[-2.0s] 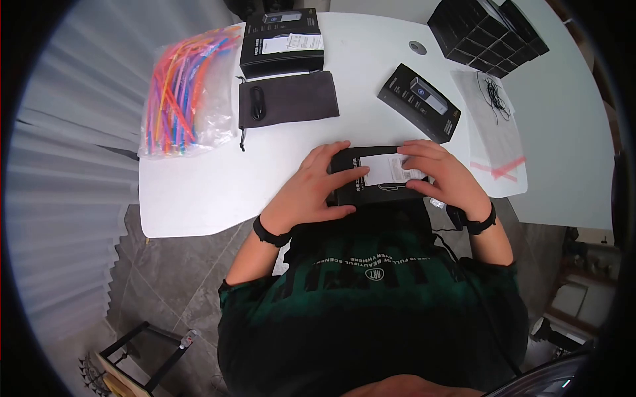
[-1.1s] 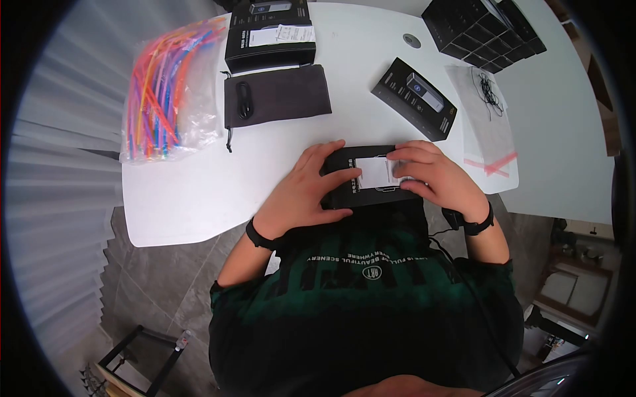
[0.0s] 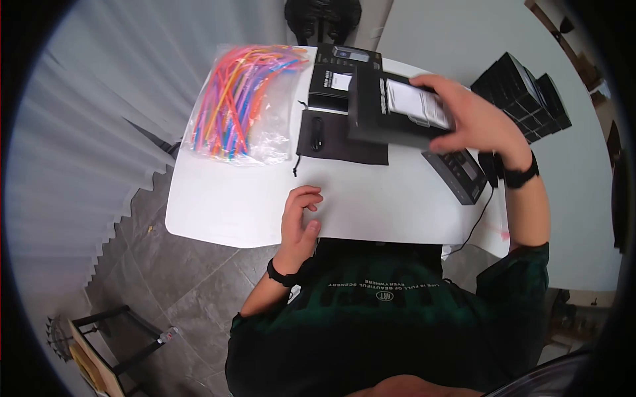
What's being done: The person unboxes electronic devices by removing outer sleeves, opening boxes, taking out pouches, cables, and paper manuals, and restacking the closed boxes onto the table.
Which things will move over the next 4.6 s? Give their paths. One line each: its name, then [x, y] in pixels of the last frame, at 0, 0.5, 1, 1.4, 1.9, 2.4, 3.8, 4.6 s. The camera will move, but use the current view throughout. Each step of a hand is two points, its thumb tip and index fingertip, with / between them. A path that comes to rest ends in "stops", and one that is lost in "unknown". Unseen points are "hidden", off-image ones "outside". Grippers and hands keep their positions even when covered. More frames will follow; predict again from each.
black inner box: [399, 107] [347, 72] [348, 73] stops
white paper manual: [415, 103] [354, 63] [355, 64] [363, 65] stops
black printed box sleeve: [457, 171] [457, 171] [457, 171] [457, 171] [454, 165] [433, 57] [354, 46] [359, 44]
left hand: [319, 220]/[319, 199] [309, 217]/[312, 201] [309, 217]/[312, 201] [307, 219]/[312, 204] [325, 218]/[324, 208] [344, 219]/[336, 211] [343, 221]/[333, 214] [344, 224]/[332, 219]
right hand: [439, 144]/[416, 82] [370, 87]/[352, 51] [371, 88]/[350, 52] [434, 86]/[426, 51] [462, 192]/[467, 151] [447, 72]/[440, 40] [363, 50]/[352, 34] [558, 90]/[569, 86]

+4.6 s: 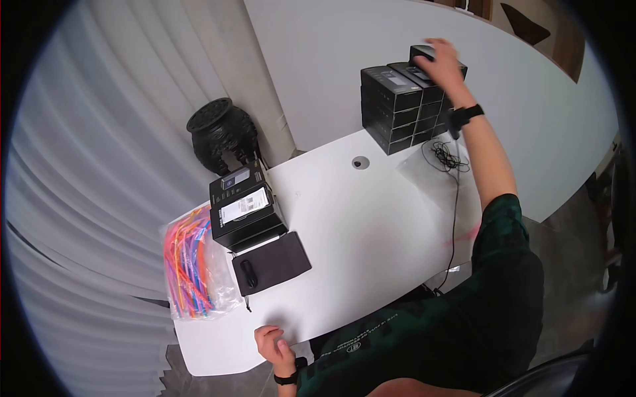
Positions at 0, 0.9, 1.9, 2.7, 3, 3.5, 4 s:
black printed box sleeve: [437, 62] [411, 121] [349, 299] [269, 323] stops
black inner box: hidden [415, 125] [351, 299] [363, 290] stops
left hand: [283, 338]/[281, 333] [291, 329]/[285, 319] [316, 318]/[313, 320] [235, 338]/[237, 340] [290, 341]/[271, 328] [377, 307]/[378, 270] [318, 337]/[244, 311]
right hand: [419, 57]/[425, 38] [463, 154]/[453, 116] [393, 305]/[371, 263] [404, 296]/[383, 258] [402, 283]/[387, 250] [400, 270]/[386, 253] [400, 273]/[386, 261]

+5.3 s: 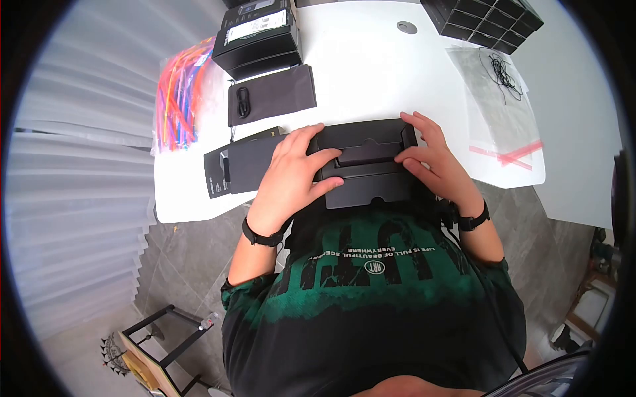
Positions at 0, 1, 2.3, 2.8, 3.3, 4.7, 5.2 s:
gray drawstring pouch: [370, 153] [370, 153] [379, 122] [360, 140] [342, 133] outside [451, 34]
coiled black cable: hidden hidden hidden hidden hidden [258, 148] [203, 146]
left hand: [336, 181]/[335, 153] [337, 188]/[335, 122] [334, 135]/[304, 93] [358, 139]/[327, 67] [298, 122]/[270, 40] [246, 137]/[252, 110] [197, 143]/[202, 133]
right hand: [409, 170]/[400, 160] [419, 151]/[408, 140] [406, 131]/[381, 125] [412, 148]/[372, 109] [416, 132]/[366, 110] unknown

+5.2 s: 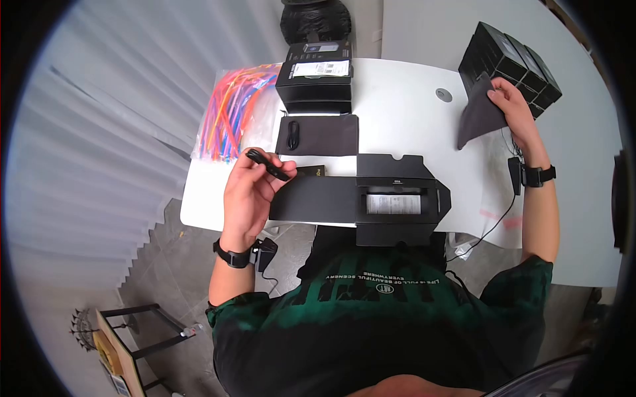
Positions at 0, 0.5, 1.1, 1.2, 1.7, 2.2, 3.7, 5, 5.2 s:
gray drawstring pouch: [482, 112] [375, 71] [309, 106] [303, 113] [317, 134] stops
coiled black cable: [268, 166] [308, 141] [246, 117] [246, 117] [268, 124] [269, 124] [293, 134] stops
left hand: [264, 161]/[270, 154] [312, 107]/[323, 118] [261, 108]/[260, 112] [262, 111]/[258, 116] [279, 130]/[270, 134] [282, 128]/[273, 132] [303, 121]/[291, 112] [356, 227]/[331, 198] [316, 201]/[253, 184]
right hand: [490, 91]/[487, 92] [419, 27]/[394, 22] [352, 77]/[346, 78] [347, 97]/[348, 99] [353, 123]/[358, 125] [354, 127]/[362, 127] [440, 159]/[440, 153] [437, 192]/[440, 164] [442, 202]/[438, 184]

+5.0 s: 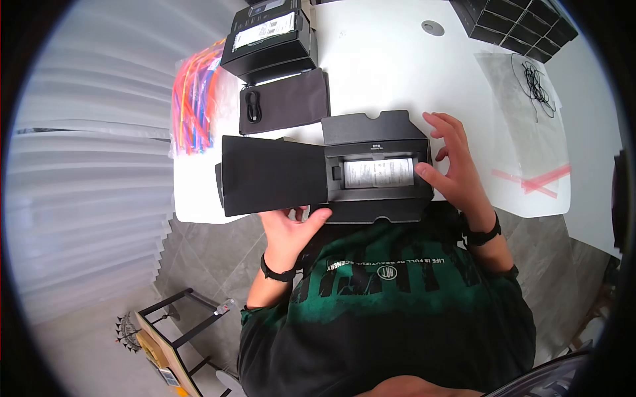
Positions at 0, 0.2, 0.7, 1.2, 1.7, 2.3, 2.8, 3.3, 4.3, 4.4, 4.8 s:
black inner box: [378, 170] [376, 172] [370, 175] [367, 174] [368, 172] [361, 175] [359, 187] stops
white paper manual: [379, 173] [379, 173] [375, 174] [362, 171] [365, 172] [370, 169] [330, 147] [333, 160] [327, 183] [321, 185] [324, 196]
left hand: [327, 209]/[293, 181] [266, 194]/[198, 192] [340, 211]/[337, 181] [340, 205]/[327, 161] [339, 204]/[325, 159] [341, 209]/[326, 161] [333, 196]/[322, 164] [321, 184]/[314, 158] [316, 198]/[313, 183] [302, 199]/[301, 185] [304, 212]/[309, 199]
right hand: [426, 159]/[426, 121] [436, 169]/[427, 146] [413, 179]/[395, 170] [360, 208]/[360, 181] [358, 207]/[362, 169] [406, 196]/[373, 163] [368, 213]/[324, 168] [343, 177]/[330, 143] [339, 206]/[335, 165] [342, 209]/[336, 175] [357, 211]/[344, 204]

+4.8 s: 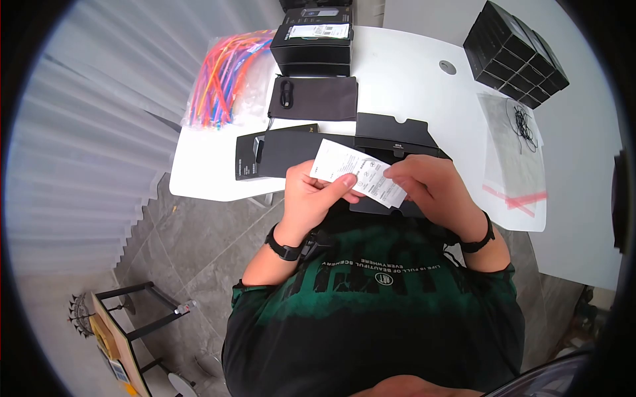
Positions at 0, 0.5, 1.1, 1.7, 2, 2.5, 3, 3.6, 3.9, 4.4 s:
white paper manual: [360, 173] [354, 176] [460, 137] stops
left hand: [351, 177]/[356, 168] [344, 179]/[346, 167] [332, 218]/[329, 203] [344, 201]/[314, 156] [344, 201]/[342, 172] [358, 191]/[342, 150] [354, 180]/[335, 155] [365, 195]/[375, 175] stops
right hand: [400, 180]/[391, 171] [397, 175]/[385, 166] [478, 146]/[476, 141] [449, 170]/[448, 142] [442, 174]/[443, 140] [428, 178]/[428, 141] [428, 181]/[416, 162] [425, 181]/[434, 155] [438, 188]/[441, 160] [442, 182]/[439, 167]

